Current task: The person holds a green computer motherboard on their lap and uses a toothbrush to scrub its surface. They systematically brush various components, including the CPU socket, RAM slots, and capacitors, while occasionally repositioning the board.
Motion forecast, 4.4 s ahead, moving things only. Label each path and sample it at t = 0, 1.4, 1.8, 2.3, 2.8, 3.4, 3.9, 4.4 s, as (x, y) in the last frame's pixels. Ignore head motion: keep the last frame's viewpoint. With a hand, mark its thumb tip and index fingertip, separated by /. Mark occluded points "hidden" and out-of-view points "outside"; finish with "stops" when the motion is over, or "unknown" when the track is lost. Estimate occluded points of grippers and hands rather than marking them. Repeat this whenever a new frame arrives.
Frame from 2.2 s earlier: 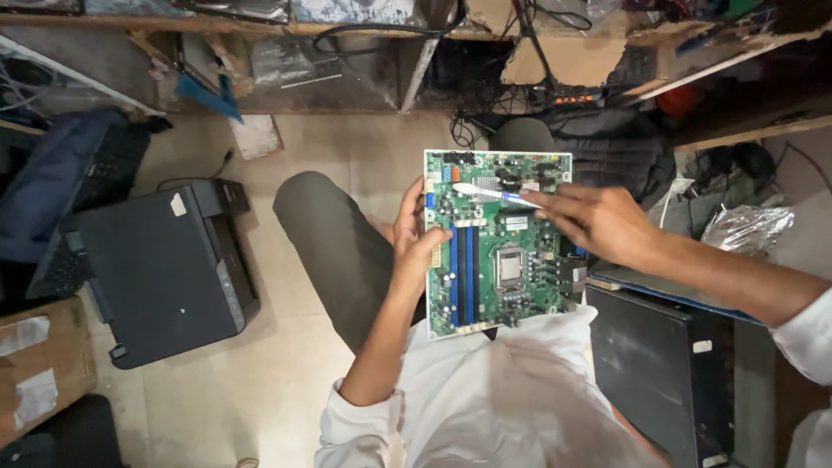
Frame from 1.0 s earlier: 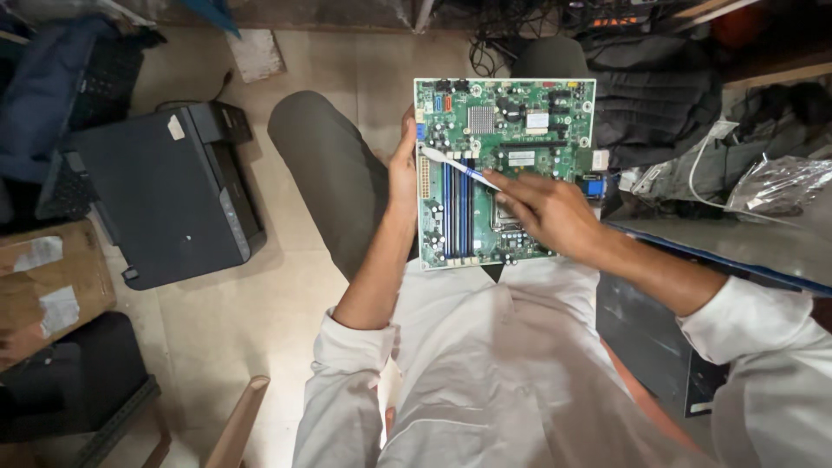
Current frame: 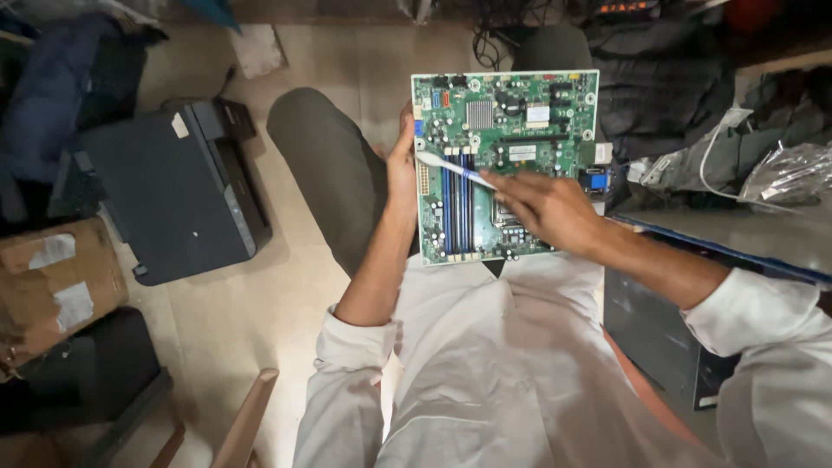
white and blue toothbrush: (474, 177) (462, 189) (473, 179) (461, 175) (470, 201) (471, 202) (474, 209) (473, 200)
left hand: (409, 116)/(425, 93) (400, 120)/(419, 99) (406, 120)/(422, 95) (379, 120)/(422, 97) (379, 119)/(420, 97) (402, 120)/(426, 98) (418, 122)/(425, 96) (417, 122)/(425, 96)
right hand: (500, 202)/(482, 172) (491, 215)/(472, 184) (506, 209)/(484, 178) (492, 214)/(469, 177) (495, 231)/(478, 197) (499, 231)/(476, 201) (501, 235)/(481, 206) (501, 234)/(482, 198)

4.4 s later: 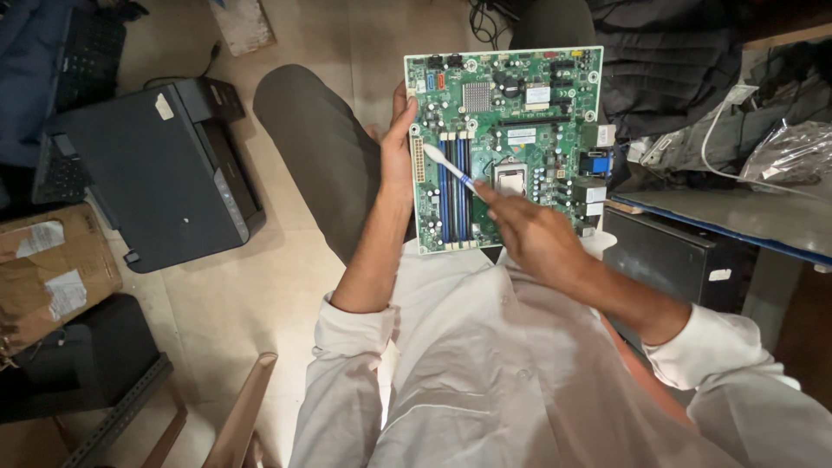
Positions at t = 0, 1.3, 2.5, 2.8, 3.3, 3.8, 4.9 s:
white and blue toothbrush: (469, 183) (483, 200) (489, 189) (480, 184) (478, 179) (481, 197) (479, 214)
right hand: (498, 217)/(479, 181) (511, 221)/(491, 198) (533, 200)/(505, 179) (518, 197)/(492, 177) (524, 189)/(493, 169) (523, 213)/(496, 191) (512, 225)/(491, 212)

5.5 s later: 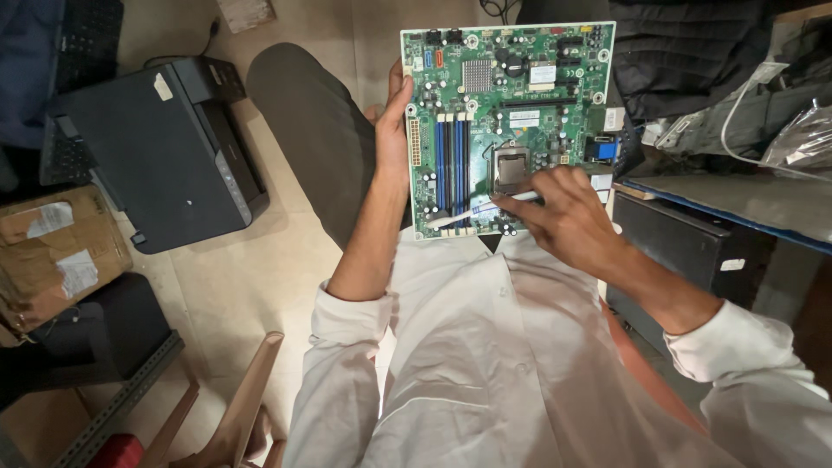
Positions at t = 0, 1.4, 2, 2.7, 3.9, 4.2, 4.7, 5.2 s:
green computer motherboard: (506, 131) (503, 130) (491, 122) outside (411, 71) (340, 64) hidden hidden
white and blue toothbrush: (486, 207) (464, 206) (709, 138) (645, 51) (636, 120) (586, 197) (578, 188) (586, 202)
left hand: (407, 81)/(418, 52) (420, 89)/(427, 61) (422, 86)/(436, 75) (351, 60)/(371, 22) (335, 96)/(399, 62) (300, 99)/(366, 60) unknown
right hand: (527, 220)/(496, 200) (502, 220)/(473, 200) (661, 143)/(675, 145) (590, 45)/(583, 52) (650, 83)/(622, 95) (561, 210)/(541, 235) (565, 185)/(543, 204) (566, 197)/(575, 186)

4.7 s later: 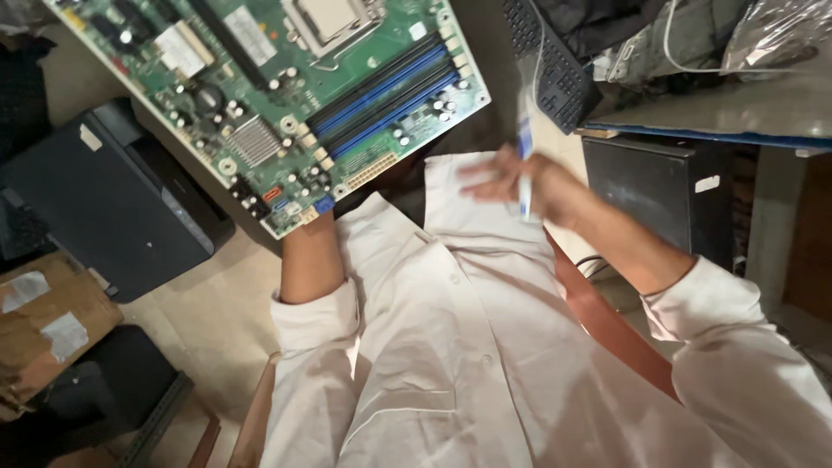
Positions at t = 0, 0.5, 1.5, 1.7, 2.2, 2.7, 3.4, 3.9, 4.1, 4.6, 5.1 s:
green computer motherboard: hidden hidden hidden hidden hidden hidden (425, 34) (399, 32) (398, 34) (395, 27) (391, 30)
white and blue toothbrush: (525, 140) (540, 153) (601, 92) (587, 92) (516, 108) (616, 24) (594, 10) outside outside outside (589, 46)
right hand: (510, 140)/(495, 165) (519, 152)/(525, 139) (558, 101)/(560, 101) (564, 112)/(560, 109) (533, 120)/(521, 99) (573, 49)/(577, 50) (539, 42)/(573, 33) (523, 21)/(550, 22) (543, 10)/(549, 16) (540, 34)/(554, 19) (546, 54)/(571, 60)

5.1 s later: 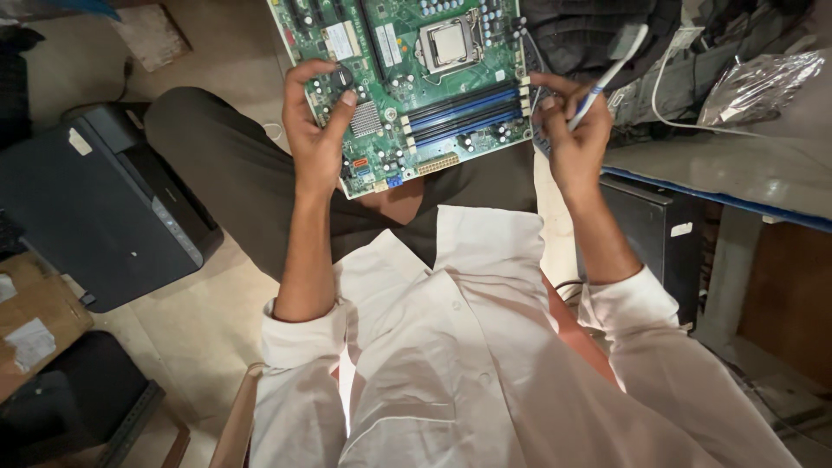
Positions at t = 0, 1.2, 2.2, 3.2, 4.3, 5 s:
green computer motherboard: (407, 65) (396, 55) (396, 52) (397, 58) (387, 53) (386, 51)
white and blue toothbrush: (589, 97) (579, 99) (490, 148) (505, 134) (535, 119) (542, 126)
left hand: (354, 95)/(333, 73) (343, 86)/(314, 57) (343, 81)/(323, 66) (339, 81)/(320, 73) (337, 83)/(316, 79) (337, 84)/(317, 81)
right hand: (549, 100)/(571, 109) (583, 110)/(571, 122) (499, 168)/(484, 143) (523, 152)/(513, 126) (554, 131)/(544, 109) (556, 133)/(551, 114)

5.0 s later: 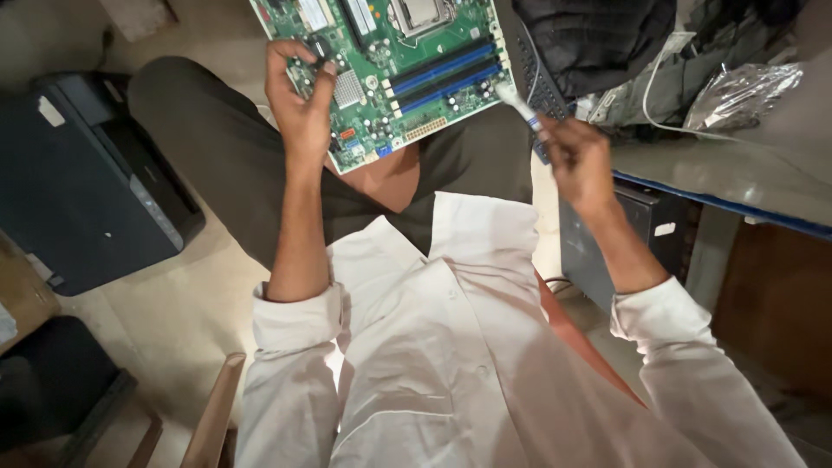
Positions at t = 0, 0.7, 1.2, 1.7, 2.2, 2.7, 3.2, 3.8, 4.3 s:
white and blue toothbrush: (534, 122) (518, 100) (528, 87) (539, 90) (513, 101) (497, 125) (530, 103) (456, 117) (454, 116)
left hand: (330, 68)/(309, 63) (331, 69)/(310, 64) (331, 68)/(314, 67) (333, 66)/(295, 8) (334, 63)/(306, 14) (333, 66)/(309, 21) (335, 66)/(311, 25) (345, 75)/(330, 44) (347, 73)/(334, 53)
right hand: (548, 130)/(544, 111) (527, 110)/(512, 99) (527, 93)/(526, 84) (537, 95)/(538, 87) (525, 102)/(535, 93) (504, 133)/(518, 129) (532, 116)/(544, 116) (469, 152)/(463, 120) (472, 149)/(455, 117)

